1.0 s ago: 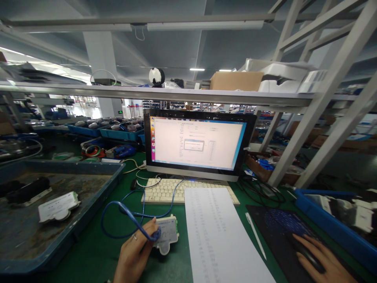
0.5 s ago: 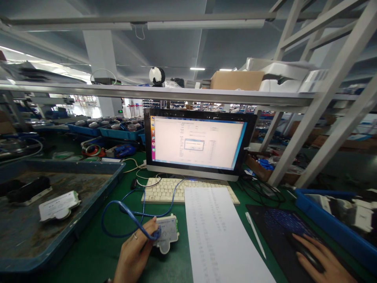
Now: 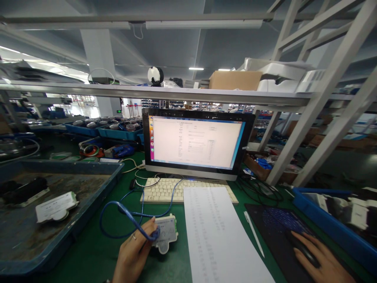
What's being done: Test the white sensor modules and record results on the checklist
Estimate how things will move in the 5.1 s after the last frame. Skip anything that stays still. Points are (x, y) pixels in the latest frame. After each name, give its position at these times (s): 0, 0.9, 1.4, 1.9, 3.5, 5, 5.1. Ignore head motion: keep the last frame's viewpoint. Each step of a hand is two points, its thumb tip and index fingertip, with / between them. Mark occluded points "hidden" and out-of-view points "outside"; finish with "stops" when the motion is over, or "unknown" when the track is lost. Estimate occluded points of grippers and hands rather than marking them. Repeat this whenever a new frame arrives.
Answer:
blue probe with blue cable: (153, 235) (153, 236) (155, 231) (155, 218) (155, 233) stops
left hand: (151, 238)/(157, 228) (151, 239)/(158, 228) (152, 235)/(158, 228) (155, 216)/(152, 203) (152, 238)/(158, 227) stops
right hand: (298, 248)/(291, 235) (298, 248)/(291, 236) (299, 254)/(290, 242) unknown

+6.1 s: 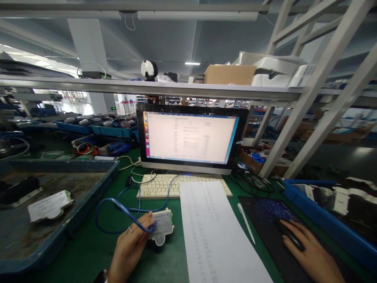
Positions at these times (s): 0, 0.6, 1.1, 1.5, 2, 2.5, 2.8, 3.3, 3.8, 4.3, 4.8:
blue probe with blue cable: (151, 228) (151, 229) (151, 229) (152, 224) (122, 239) (135, 236) stops
white pen: (246, 223) (246, 223) (246, 223) (246, 223) (246, 222) (251, 201) (229, 212) (238, 222) stops
left hand: (148, 232)/(154, 223) (148, 232)/(154, 224) (148, 232)/(155, 224) (148, 232)/(153, 222) (127, 240)/(126, 225) outside/(194, 268) outside/(203, 270) stops
right hand: (284, 235)/(280, 222) (285, 235)/(280, 222) (285, 235)/(280, 223) (284, 234)/(282, 221) (241, 216)/(251, 225) (238, 203)/(238, 207) (215, 211)/(219, 214) (221, 220)/(227, 227) stops

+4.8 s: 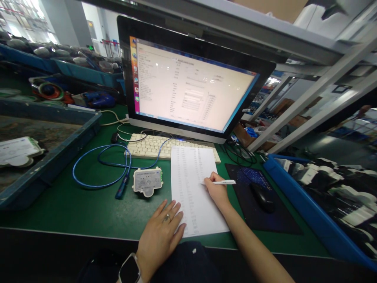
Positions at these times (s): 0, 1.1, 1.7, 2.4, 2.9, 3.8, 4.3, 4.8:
white pen: (220, 182) (227, 177) (228, 182) (222, 181) (224, 181) (226, 181) (227, 181) (229, 181)
left hand: (183, 223)/(185, 215) (177, 218)/(180, 214) (184, 223)/(182, 215) stops

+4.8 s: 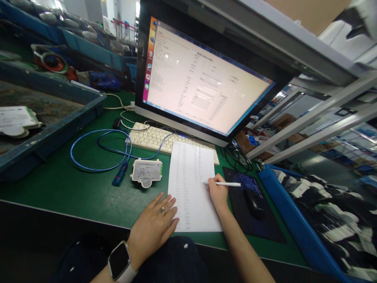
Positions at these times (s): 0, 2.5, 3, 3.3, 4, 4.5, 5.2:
white and black sensor module: hidden (357, 200) (367, 199) (290, 166) (144, 184) (156, 177) (156, 177)
white pen: (224, 184) (232, 190) stops
right hand: (211, 180)/(215, 186) (348, 198)/(355, 190) (364, 195)/outside (318, 162)/(301, 156) (149, 155)/(147, 155) (156, 178)/(160, 167) (156, 178)/(161, 166)

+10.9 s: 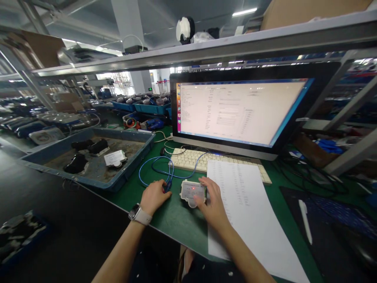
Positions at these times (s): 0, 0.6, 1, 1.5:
blue probe with blue cable: (167, 186) (186, 179) stops
left hand: (171, 192)/(168, 189) (185, 182)/(182, 174) (186, 183)/(184, 176) (186, 184)/(185, 176)

